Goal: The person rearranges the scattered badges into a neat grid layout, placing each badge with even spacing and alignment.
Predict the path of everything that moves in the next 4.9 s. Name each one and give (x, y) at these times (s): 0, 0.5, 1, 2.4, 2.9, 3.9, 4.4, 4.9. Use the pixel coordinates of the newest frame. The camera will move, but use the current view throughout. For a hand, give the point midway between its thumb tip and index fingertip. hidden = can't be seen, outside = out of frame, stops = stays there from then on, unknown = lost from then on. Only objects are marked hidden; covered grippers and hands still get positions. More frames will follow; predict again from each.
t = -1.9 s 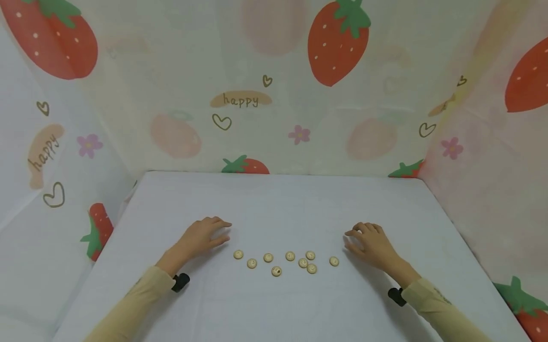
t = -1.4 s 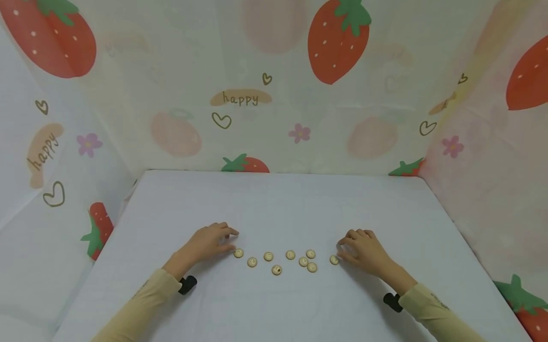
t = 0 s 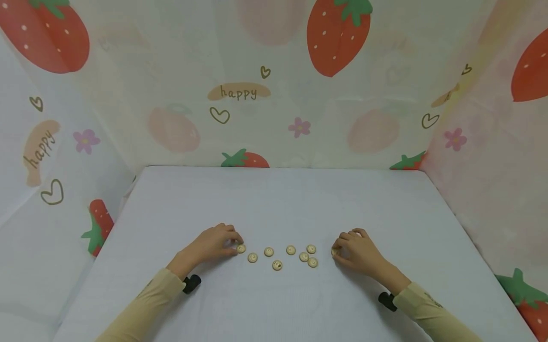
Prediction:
round gold badge: (335, 253) (336, 243) (337, 234) (341, 211) (340, 206) (337, 199) stops
right hand: (327, 247) (329, 238) (329, 230) (335, 208) (335, 202) (334, 197) stops

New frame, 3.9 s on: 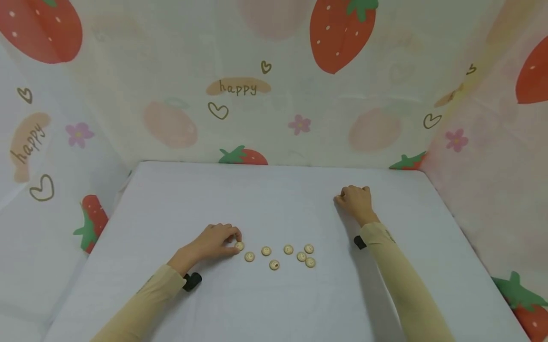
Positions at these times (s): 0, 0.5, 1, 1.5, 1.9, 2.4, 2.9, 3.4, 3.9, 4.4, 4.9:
right hand: (332, 196) (334, 195) (332, 196) (333, 195) (332, 198) (328, 206) (320, 216) (311, 228) (306, 239) (303, 244) (303, 244)

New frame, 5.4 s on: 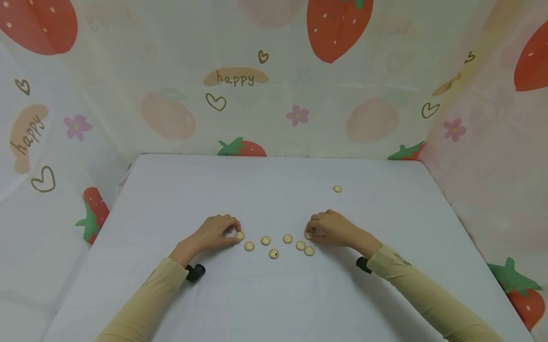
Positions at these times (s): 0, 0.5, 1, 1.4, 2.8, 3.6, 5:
round gold badge: (308, 235) (309, 227) (314, 218) (318, 213) (321, 196) (319, 190) (320, 190)
right hand: (304, 231) (305, 223) (308, 215) (313, 209) (316, 193) (314, 188) (315, 204)

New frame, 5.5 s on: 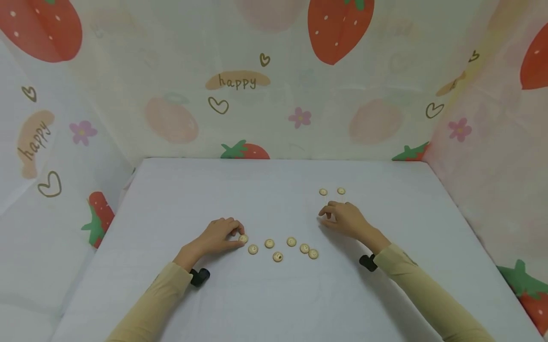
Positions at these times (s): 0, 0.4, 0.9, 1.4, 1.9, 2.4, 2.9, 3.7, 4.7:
round gold badge: (313, 254) (313, 254) (313, 254) (313, 253) (314, 252) (316, 243) (314, 232) (310, 209) (307, 197)
right hand: (315, 216) (315, 227) (311, 241) (309, 249) (308, 248) (311, 239) (308, 228) (307, 207) (303, 196)

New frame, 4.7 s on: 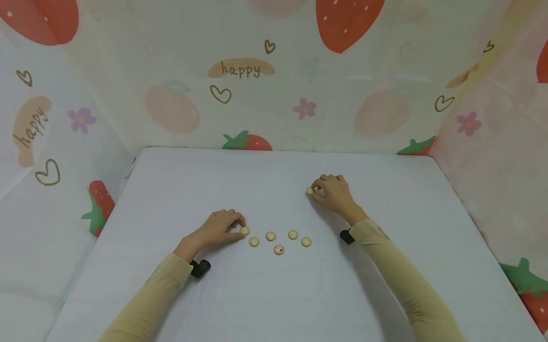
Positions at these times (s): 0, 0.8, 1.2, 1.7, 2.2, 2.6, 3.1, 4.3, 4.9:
right hand: (306, 189) (304, 184) (303, 183) (306, 184) (310, 188) (309, 195) (307, 207) (303, 234) (300, 238)

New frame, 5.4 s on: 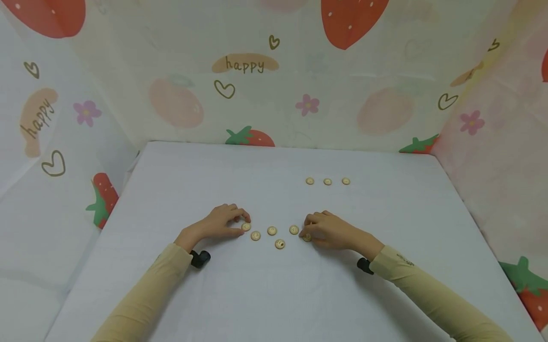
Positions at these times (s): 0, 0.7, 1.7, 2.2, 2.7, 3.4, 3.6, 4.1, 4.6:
round gold badge: (307, 237) (306, 236) (318, 222) (326, 216) (336, 210) (348, 198) (349, 196) (349, 192) (348, 191)
right hand: (301, 233) (301, 232) (313, 219) (320, 213) (329, 208) (340, 197) (341, 194) stops

